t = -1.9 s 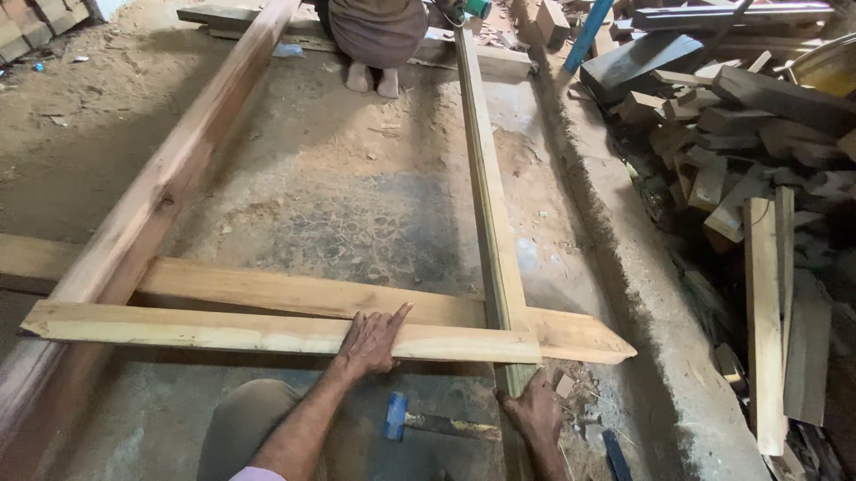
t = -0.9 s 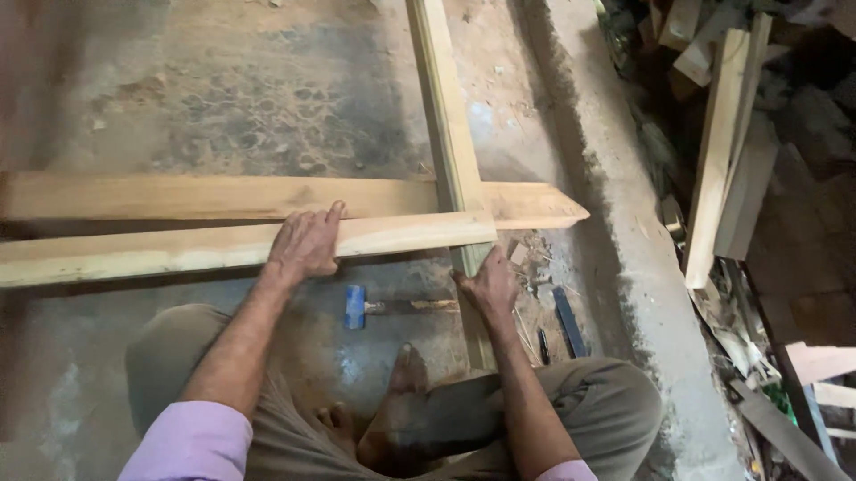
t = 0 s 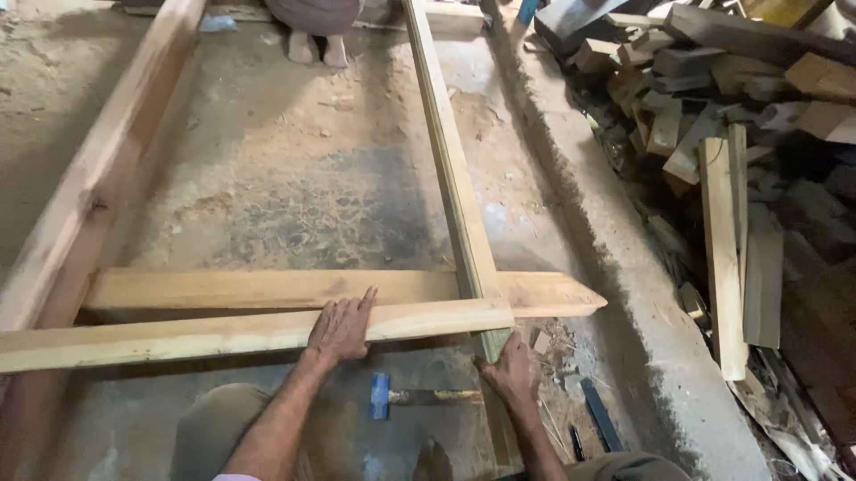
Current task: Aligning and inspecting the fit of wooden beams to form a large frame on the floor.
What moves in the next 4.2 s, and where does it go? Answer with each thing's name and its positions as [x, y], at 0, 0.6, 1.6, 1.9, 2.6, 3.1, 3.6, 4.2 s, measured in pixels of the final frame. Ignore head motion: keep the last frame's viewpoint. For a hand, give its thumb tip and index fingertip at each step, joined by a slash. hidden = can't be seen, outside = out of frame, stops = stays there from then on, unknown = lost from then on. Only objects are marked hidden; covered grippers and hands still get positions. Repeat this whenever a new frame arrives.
left hand: [360, 341]/[370, 284] [357, 345]/[372, 287] [355, 346]/[369, 287] [356, 345]/[370, 287] [356, 344]/[370, 287] [358, 343]/[370, 286] [356, 343]/[371, 287] [385, 329]/[365, 265]

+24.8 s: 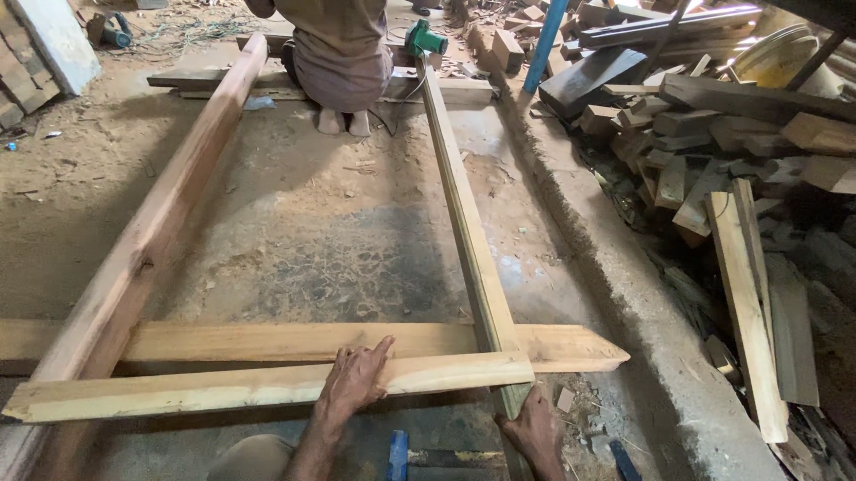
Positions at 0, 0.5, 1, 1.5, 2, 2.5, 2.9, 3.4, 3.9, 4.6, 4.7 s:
left hand: [382, 394]/[388, 336] [381, 393]/[388, 336] [389, 398]/[395, 336] [401, 395]/[403, 341] [396, 394]/[398, 338] [392, 392]/[397, 337] [390, 392]/[396, 338] [390, 392]/[396, 338] [390, 390]/[396, 337] [394, 393]/[395, 333] [396, 397]/[394, 331]

